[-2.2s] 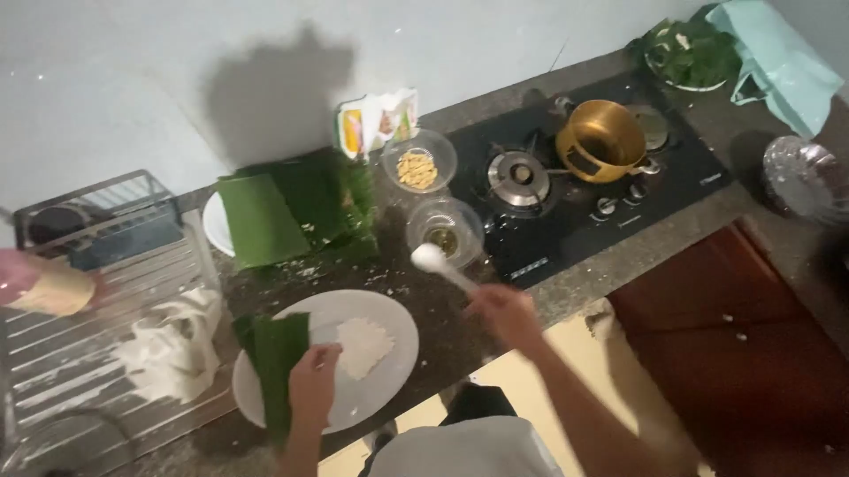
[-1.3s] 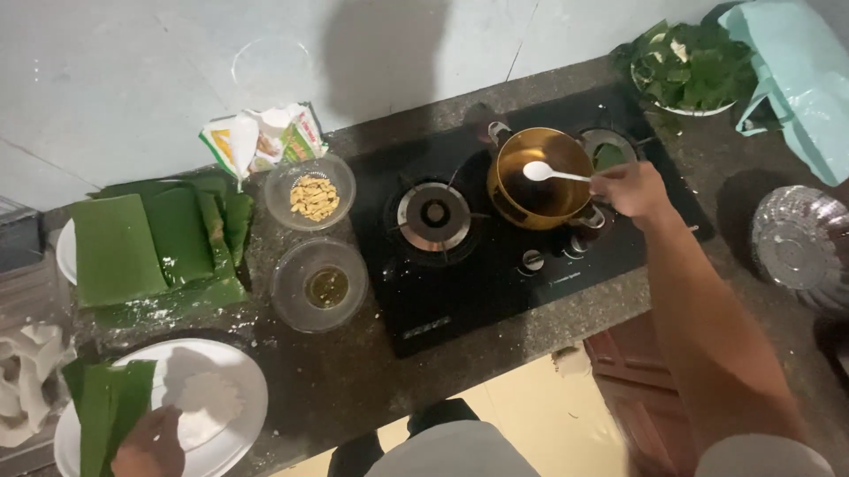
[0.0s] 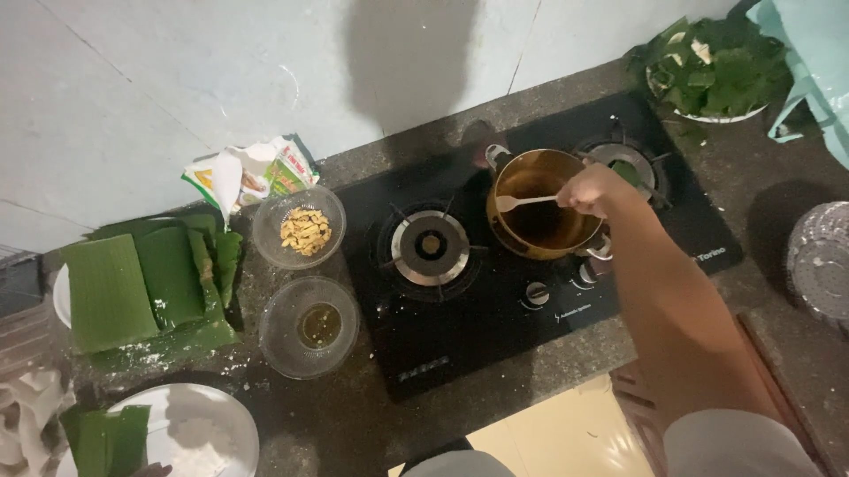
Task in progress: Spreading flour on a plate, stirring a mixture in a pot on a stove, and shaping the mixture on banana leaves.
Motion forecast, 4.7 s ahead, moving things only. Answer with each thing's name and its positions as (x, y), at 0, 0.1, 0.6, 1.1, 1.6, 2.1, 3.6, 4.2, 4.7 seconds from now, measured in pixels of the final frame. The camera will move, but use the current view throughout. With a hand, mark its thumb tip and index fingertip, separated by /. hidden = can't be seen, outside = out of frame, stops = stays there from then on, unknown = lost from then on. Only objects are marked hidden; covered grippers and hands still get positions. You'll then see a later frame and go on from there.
white plastic spoon: (525, 201) (527, 201) (526, 202) (315, 321) (166, 463) outside (535, 201) (533, 199) (522, 217)
right hand: (563, 202)/(563, 194) (563, 199)/(569, 195) (583, 205)/(581, 215) (362, 323)/(362, 325) (181, 445)/(196, 463) outside (577, 225)/(579, 230) (569, 214)/(572, 214) (577, 247)/(569, 245)

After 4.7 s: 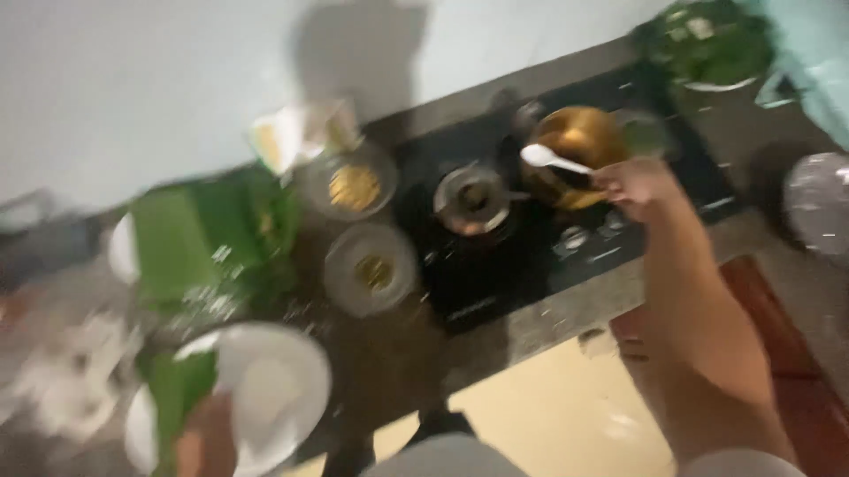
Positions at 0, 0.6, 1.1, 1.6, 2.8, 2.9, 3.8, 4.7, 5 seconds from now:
white plastic spoon: (556, 162) (263, 377) (153, 456) outside (166, 384) (149, 392) (178, 383) (210, 342) (236, 347)
left hand: (229, 425)/(221, 405) (216, 413)/(218, 406) (167, 420)/(188, 413) (149, 428)/(175, 417) (229, 426)/(225, 406) (242, 429)/(225, 400) (249, 421)/(233, 386) stops
right hand: (607, 184)/(599, 184) (359, 349)/(361, 349) (279, 403)/(282, 404) (257, 409)/(251, 406) (242, 349)/(247, 342) (238, 354)/(242, 342) (255, 355)/(255, 347) (294, 328)/(296, 323) (314, 335)/(317, 329)

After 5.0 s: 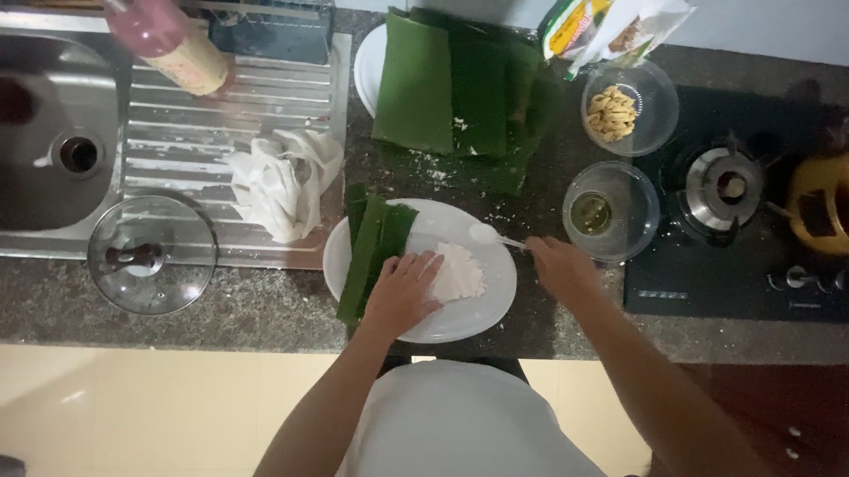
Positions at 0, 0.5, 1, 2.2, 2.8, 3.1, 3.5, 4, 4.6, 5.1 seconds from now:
white plastic spoon: (499, 238) (509, 256) (501, 264) stops
left hand: (439, 303)/(441, 259) (446, 301)/(458, 255) (453, 289)/(456, 260) (444, 280)/(448, 265) (446, 274)/(444, 271) (444, 269)/(441, 270) (435, 278)/(429, 282) (445, 271)/(442, 262) (449, 291)/(456, 268) (453, 275)/(449, 274)
right hand: (536, 254)/(531, 247) (540, 274)/(536, 255) (527, 276)/(527, 268) (459, 285)/(469, 265) (461, 278)/(475, 262) (468, 273)/(471, 273) (466, 281)/(472, 272) (451, 297)/(452, 276) (475, 311)/(475, 293) (453, 291)/(462, 266)

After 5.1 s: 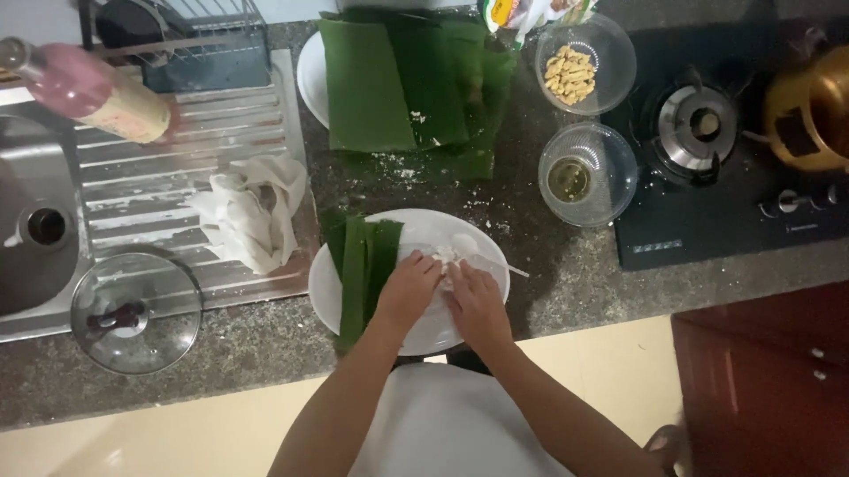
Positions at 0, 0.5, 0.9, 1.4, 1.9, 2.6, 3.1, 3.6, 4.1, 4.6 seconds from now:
white flour dough: (447, 268) (439, 263) (447, 264) (444, 264) (446, 264) (438, 258) (429, 256) (451, 272) (416, 277) (462, 284)
left hand: (443, 275)/(438, 275) (438, 298)/(432, 268) (454, 283)/(444, 260) (438, 277)/(441, 260) (450, 279)/(444, 258) (433, 268)/(434, 257) (403, 284)/(405, 268) (404, 265)/(419, 260) (428, 257)/(436, 278) (455, 288)/(446, 282)
right hand: (445, 292)/(449, 265) (445, 279)/(447, 270) (468, 285)/(463, 270) (442, 283)/(449, 246) (455, 269)/(455, 257) (430, 297)/(456, 248) (425, 271)/(439, 246) (448, 293)/(456, 263) (467, 288)/(462, 272) (470, 248)/(429, 255)

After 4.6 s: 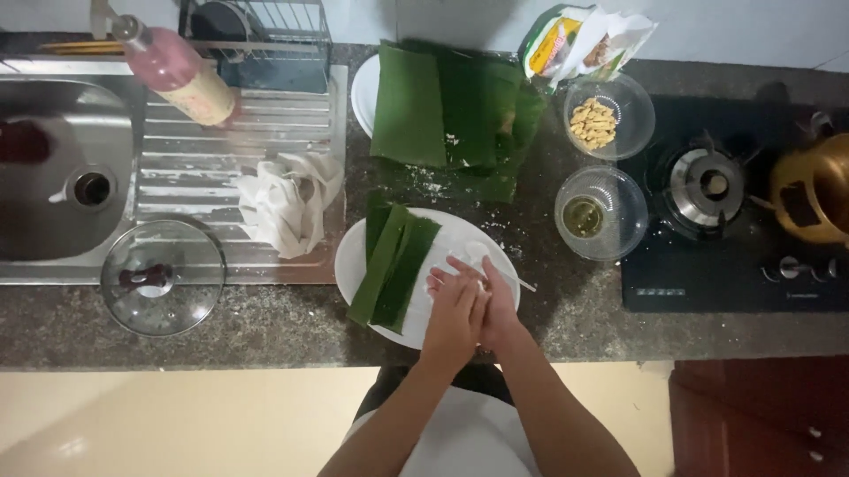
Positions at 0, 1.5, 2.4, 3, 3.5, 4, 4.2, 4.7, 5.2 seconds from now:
white flour dough: (474, 290) (436, 279) (446, 289) (472, 300) (493, 275) (486, 289) (481, 289) (493, 295) (451, 296)
left hand: (467, 293)/(459, 287) (436, 254)/(443, 277) (434, 253)/(458, 287) (485, 282)/(474, 251) (453, 292)/(449, 273) (477, 286)/(474, 281) (489, 292)/(467, 273) (494, 304)/(486, 276) (427, 258)/(457, 256)
right hand: (486, 256)/(446, 259) (471, 264)/(470, 258) (494, 283)/(487, 268) (469, 261)/(462, 277) (485, 247)/(482, 273) (508, 267)/(481, 272) (502, 265)/(468, 274) (494, 264)/(478, 272) (459, 267)/(466, 252)

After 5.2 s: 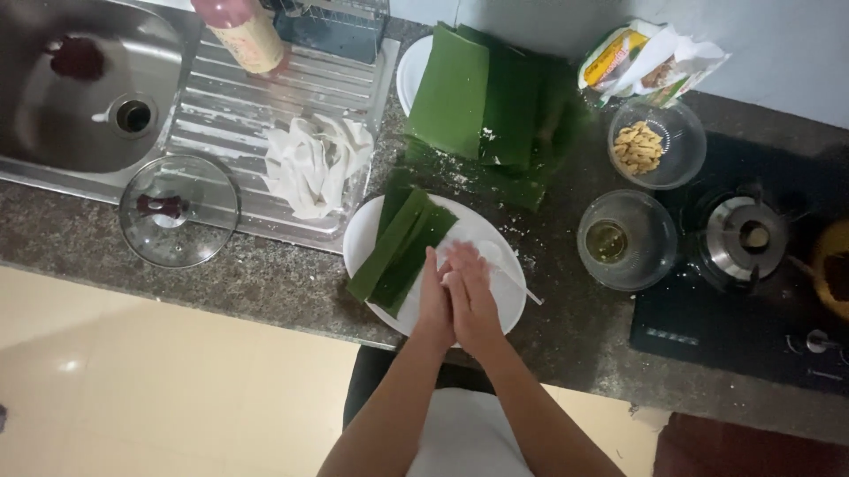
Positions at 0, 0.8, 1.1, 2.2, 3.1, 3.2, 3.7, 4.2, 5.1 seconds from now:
white plastic spoon: (509, 273) (509, 273) (509, 273) (509, 273) (524, 256) (523, 260) (495, 260) (500, 280) (497, 293)
white flour dough: (451, 289) (462, 280) (476, 280) (452, 281) (444, 253) (446, 263) (431, 270) hidden hidden
left hand: (435, 244)/(466, 251) (457, 258)/(463, 258) (464, 264)/(457, 252) (440, 233)/(479, 240) (455, 248)/(453, 248) (464, 267)/(453, 249) (447, 290)/(444, 249) (428, 306)/(427, 266) (461, 324)/(459, 284)
right hand: (465, 261)/(476, 249) (465, 257)/(494, 223) (515, 244)/(492, 227) (447, 273)/(449, 272) (525, 289)/(529, 288) (534, 292)/(535, 294) (518, 283)/(513, 293) (533, 305)/(530, 316) (497, 326)/(502, 346)

